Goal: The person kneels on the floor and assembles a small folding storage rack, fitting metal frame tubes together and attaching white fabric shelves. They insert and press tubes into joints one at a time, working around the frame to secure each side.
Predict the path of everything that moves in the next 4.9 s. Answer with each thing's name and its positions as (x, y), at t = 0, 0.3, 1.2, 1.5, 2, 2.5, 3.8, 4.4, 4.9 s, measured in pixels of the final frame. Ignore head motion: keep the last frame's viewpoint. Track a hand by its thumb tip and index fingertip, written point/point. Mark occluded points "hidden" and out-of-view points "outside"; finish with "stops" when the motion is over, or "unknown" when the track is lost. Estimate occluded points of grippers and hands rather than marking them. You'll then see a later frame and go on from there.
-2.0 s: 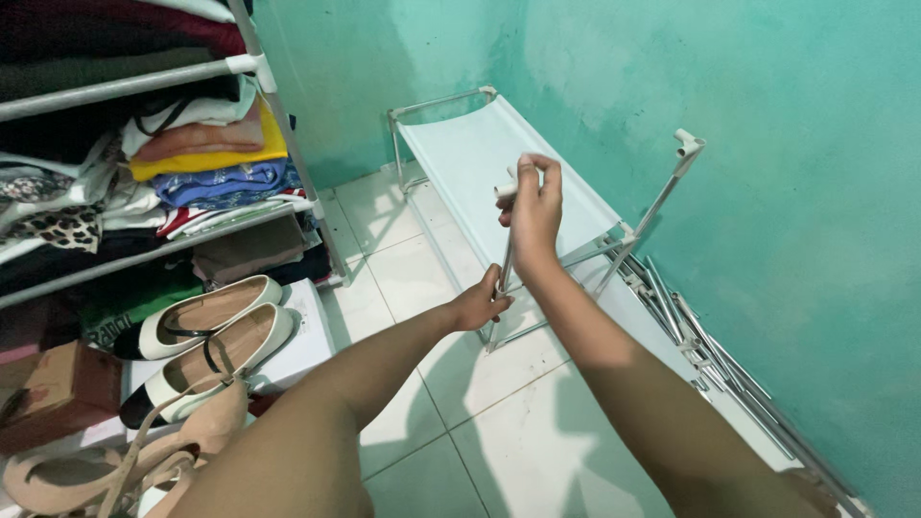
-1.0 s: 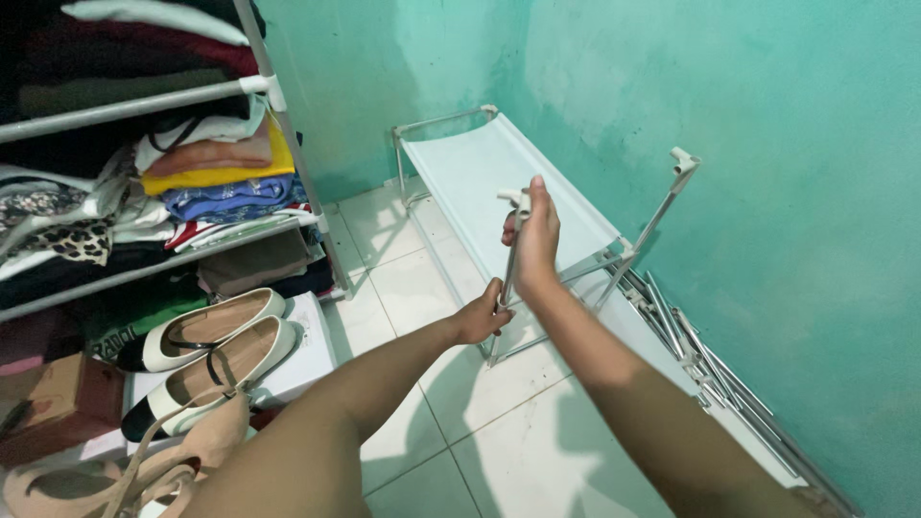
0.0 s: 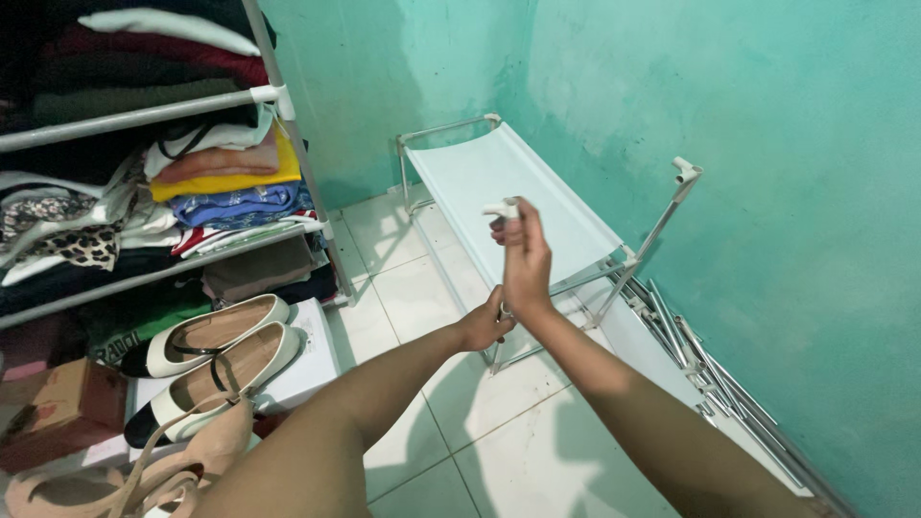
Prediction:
small metal rack with white fabric shelf: (492, 209) (488, 206) (497, 223) (490, 222) (489, 231) (470, 226) (463, 235) stops
metal tube with white corner connector: (508, 256) (507, 254) (520, 247) (510, 226) (544, 188) (630, 110) hidden hidden hidden
metal tube with white corner connector: (665, 214) (665, 214) (665, 214) (665, 214) (665, 214) (665, 214) (665, 214) (574, 258) (567, 270)
left hand: (516, 321)/(509, 295) (517, 320)/(510, 287) (517, 321)/(509, 303) (515, 322)/(508, 305) (469, 319)/(467, 302) (411, 306)/(409, 279) (556, 294)/(554, 278) (546, 309)/(552, 296) (543, 310)/(551, 300)
right hand: (516, 219)/(515, 200) (489, 216)/(501, 211) (551, 180)/(525, 191) (546, 169)/(522, 184) (579, 132)/(558, 159) (692, 105)/(700, 101) (704, 307)/(694, 310) (589, 195)/(583, 224) (537, 228)/(585, 235)

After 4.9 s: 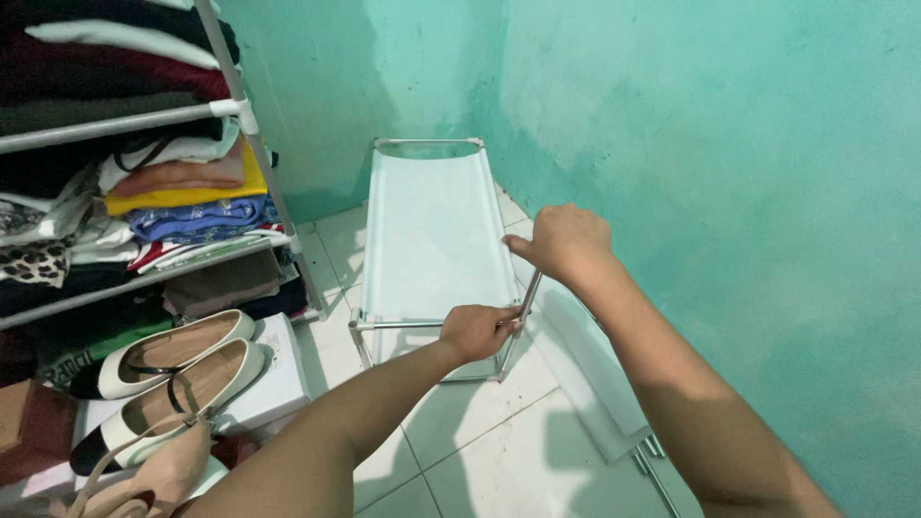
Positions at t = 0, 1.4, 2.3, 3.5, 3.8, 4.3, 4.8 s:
right hand: (507, 243)/(552, 250) (558, 221)/(572, 233) (547, 237)/(538, 189) (534, 244)/(547, 241) (551, 243)/(538, 234) (563, 244)/(557, 253) (548, 232)/(560, 226)

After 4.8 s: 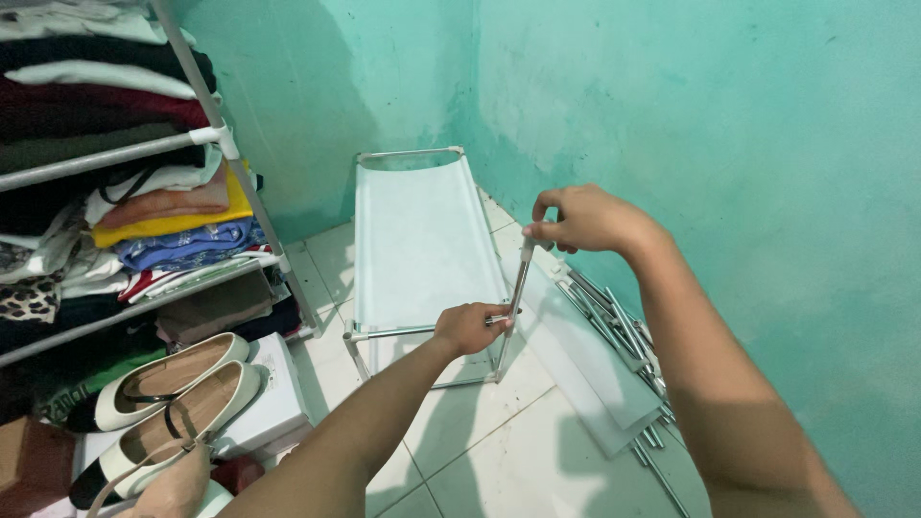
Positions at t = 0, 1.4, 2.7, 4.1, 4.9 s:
right hand: (531, 234)/(543, 228) (546, 229)/(524, 235) (529, 251)/(530, 247) (531, 212)/(520, 203) (542, 212)/(534, 247)

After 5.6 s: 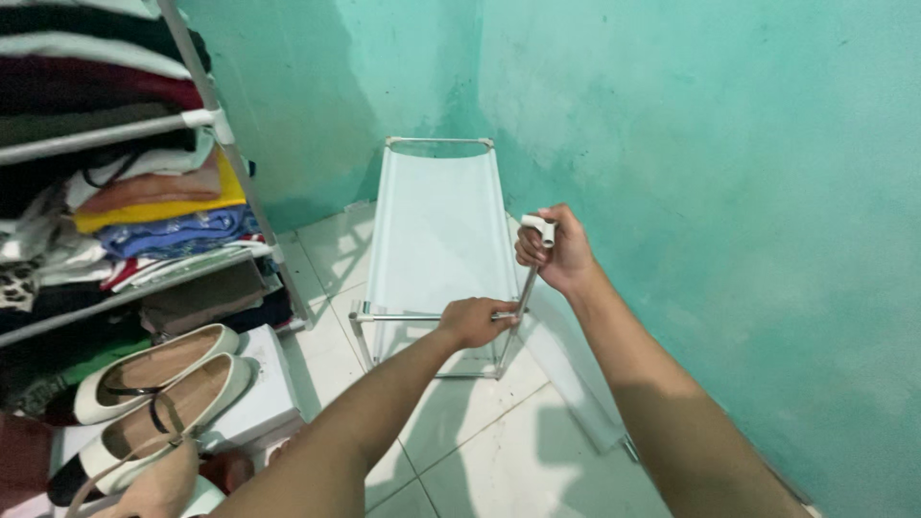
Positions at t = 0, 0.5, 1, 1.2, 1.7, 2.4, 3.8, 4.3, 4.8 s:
metal tube with white corner connector: (532, 273) (530, 263) (522, 273) (532, 280) (531, 260) (535, 251) (527, 259) stops
left hand: (517, 322)/(519, 308) (503, 321)/(499, 317) (511, 321)/(512, 309) (515, 326)/(518, 316) (495, 318)/(488, 316) (516, 317)/(514, 305) (517, 321)/(511, 309) stops
right hand: (545, 207)/(545, 239) (555, 227)/(526, 238) (533, 217)/(535, 252) (524, 227)/(546, 259) (528, 250)/(535, 243) (519, 222)/(517, 247) (508, 239)/(514, 259) (508, 235)/(514, 254) (525, 209)/(524, 226)

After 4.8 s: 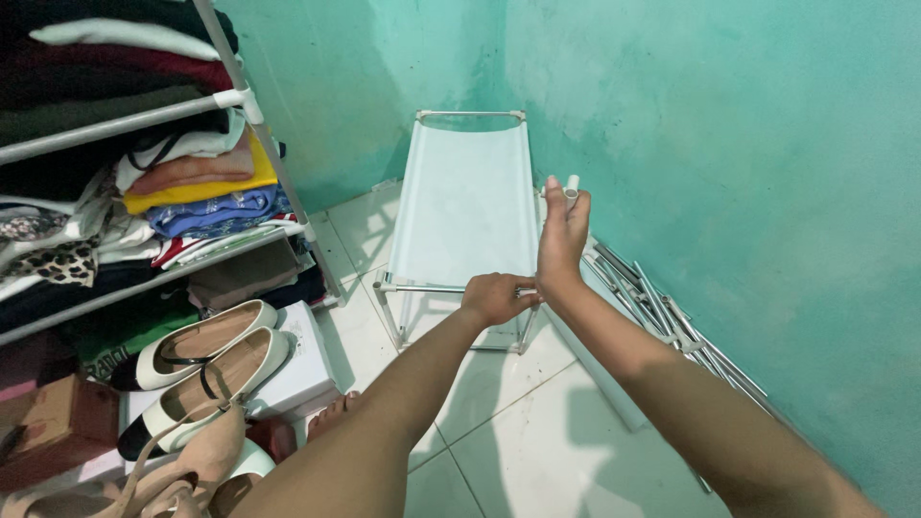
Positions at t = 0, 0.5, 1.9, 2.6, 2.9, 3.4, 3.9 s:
metal tube with white corner connector: (555, 235) (556, 246) (556, 239) (556, 244) (558, 248) (560, 256) (565, 247)
right hand: (557, 184)/(555, 201) (562, 178)/(565, 206) (575, 174)/(560, 193) (575, 179)/(567, 215) (573, 178)/(577, 224) (573, 188)/(587, 229) (599, 145)/(588, 166)

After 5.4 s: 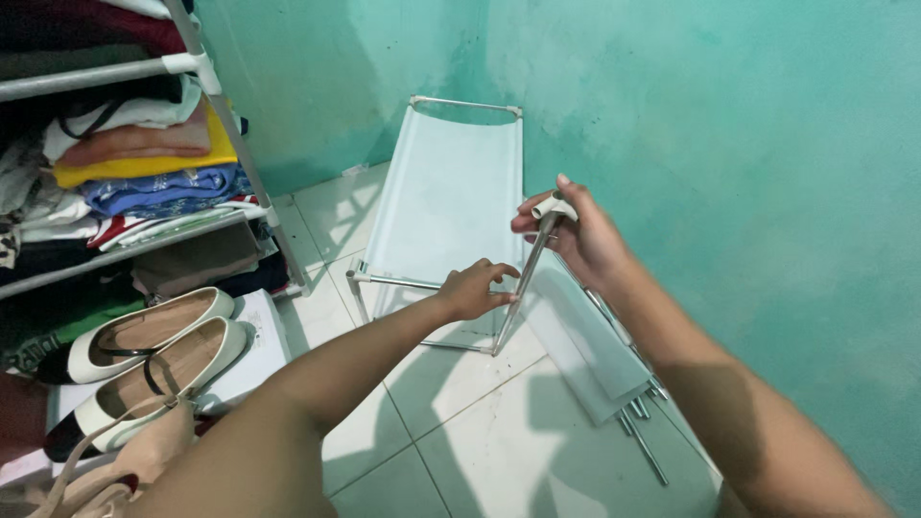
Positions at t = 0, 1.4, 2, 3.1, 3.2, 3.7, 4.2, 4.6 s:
metal tube with white corner connector: (535, 252) (534, 256) (536, 240) stops
right hand: (568, 180)/(533, 202) (552, 192)/(566, 228) (548, 190)/(562, 169) (544, 222)/(538, 190) (550, 220)/(542, 171) (517, 231)/(518, 246) (519, 228)/(535, 249) (508, 248)/(538, 257)

